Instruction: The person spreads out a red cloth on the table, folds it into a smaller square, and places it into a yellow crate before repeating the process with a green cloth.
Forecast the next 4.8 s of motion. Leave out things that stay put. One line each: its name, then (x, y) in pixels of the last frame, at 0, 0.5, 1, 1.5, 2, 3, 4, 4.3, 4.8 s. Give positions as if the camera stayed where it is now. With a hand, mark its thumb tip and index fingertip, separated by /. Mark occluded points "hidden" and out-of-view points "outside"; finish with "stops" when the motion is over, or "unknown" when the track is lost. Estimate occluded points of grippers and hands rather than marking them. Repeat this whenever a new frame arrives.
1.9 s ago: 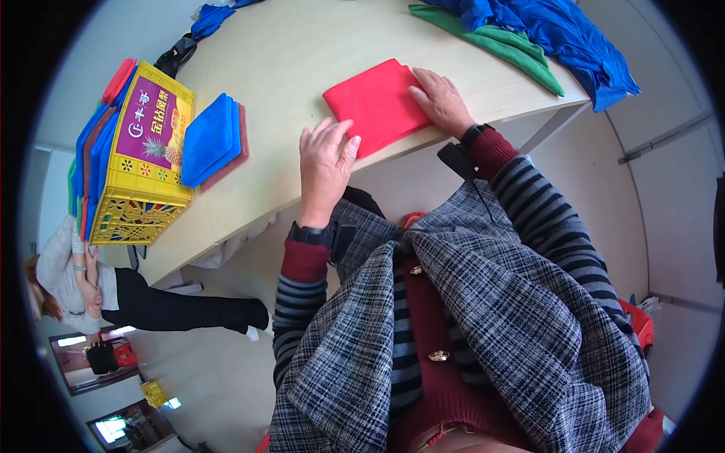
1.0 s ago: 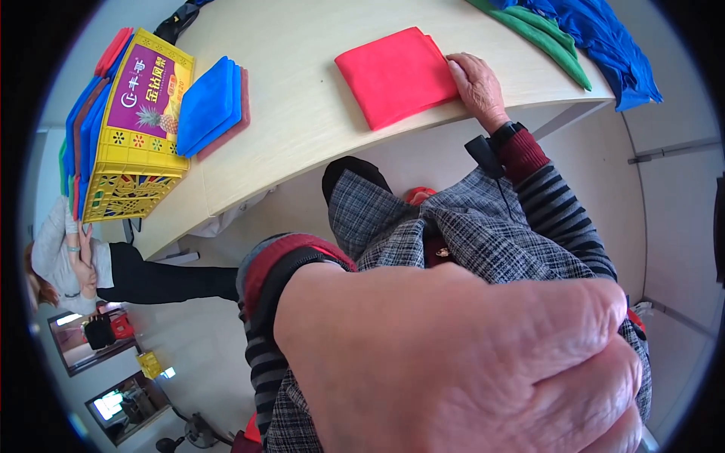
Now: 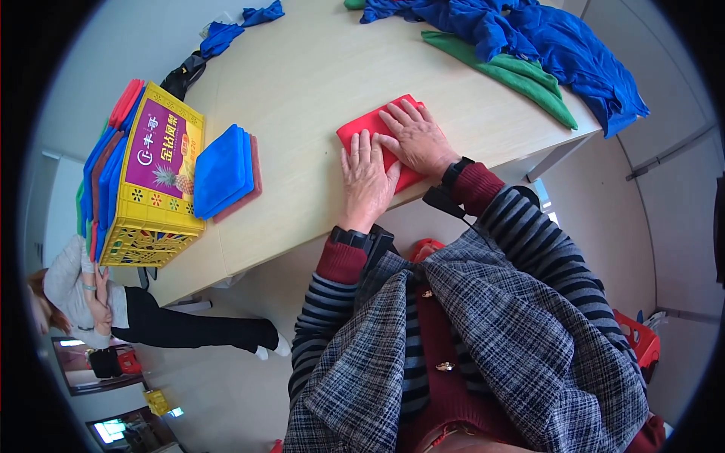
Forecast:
left hand: (395, 160)/(372, 133) (393, 169)/(369, 139) (384, 177)/(366, 148) (387, 177)/(366, 150) stops
right hand: (381, 136)/(384, 109) (394, 135)/(395, 108) (371, 153)/(369, 124) (402, 134)/(398, 109) (388, 139)/(382, 114) (417, 121)/(414, 99) (399, 133)/(393, 108) unknown

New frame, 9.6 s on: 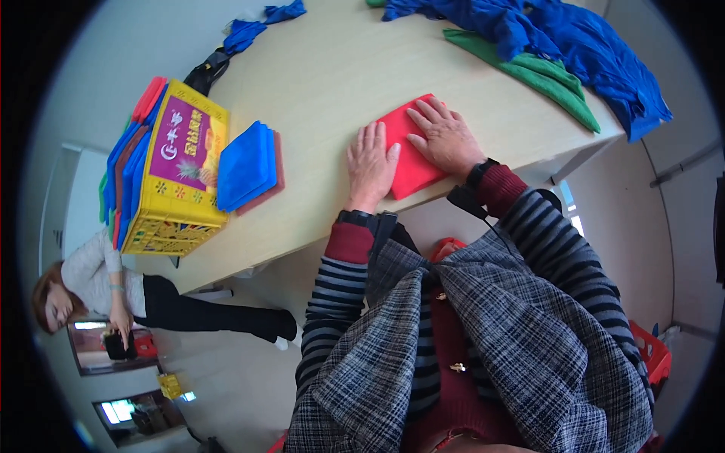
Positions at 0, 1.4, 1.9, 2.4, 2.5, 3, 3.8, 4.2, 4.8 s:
left hand: (402, 146)/(383, 123) (438, 162)/(413, 136) (431, 164)/(415, 137) (436, 164)/(413, 138) (435, 164)/(413, 139) (434, 166)/(411, 140) stops
right hand: (416, 136)/(417, 109) (441, 137)/(439, 112) (406, 156)/(400, 131) (427, 144)/(422, 121) (428, 143)/(423, 120) (438, 139)/(433, 114) (454, 133)/(451, 109) (461, 132)/(459, 109) unknown

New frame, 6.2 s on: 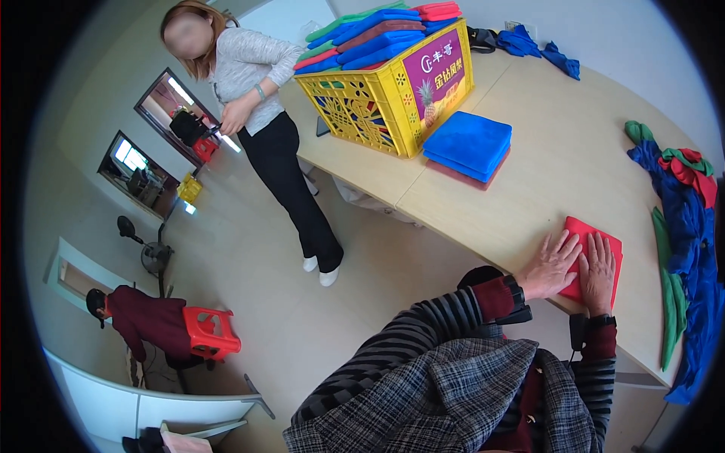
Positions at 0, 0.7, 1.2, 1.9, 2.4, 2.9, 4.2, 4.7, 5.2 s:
left hand: (574, 276)/(578, 244) (565, 268)/(572, 238) (570, 253)/(578, 229) (574, 260)/(579, 232) (584, 267)/(591, 242) (583, 277)/(592, 248) unknown
right hand: (583, 256)/(593, 236) (594, 257)/(609, 243) (572, 252)/(587, 236) (593, 274)/(607, 255) (595, 265)/(609, 247) stops

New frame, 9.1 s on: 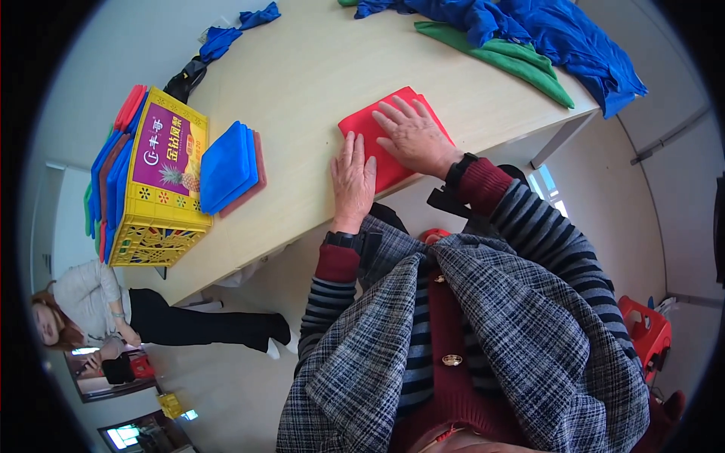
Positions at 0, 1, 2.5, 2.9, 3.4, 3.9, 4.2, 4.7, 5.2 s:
red cloth: (395, 139) (395, 139) (194, 148) (214, 162) (212, 166) stops
green cloth: (507, 59) (507, 59) (507, 59) (507, 59) (507, 59) (491, 58) (480, 51) (400, 137) (392, 144)
blue cloth: (469, 16) (469, 16) (469, 16) (469, 16) (469, 16) (469, 16) (469, 16) (469, 16) (433, 12)
left hand: (371, 158)/(357, 135) (389, 147)/(364, 124) (184, 161)/(189, 151) (204, 173)/(210, 166) (205, 185)/(223, 180) (274, 212)/(287, 206) (289, 196)/(303, 193) (344, 163)/(344, 151) (347, 172)/(340, 163)
right hand: (382, 139)/(379, 112) (403, 121)/(404, 95) (403, 153)/(394, 130) (400, 156)/(392, 132) (397, 146)/(393, 129) (541, 63)/(544, 60) (478, 53)/(480, 50) (362, 176)/(352, 172) (447, 56)/(425, 42)

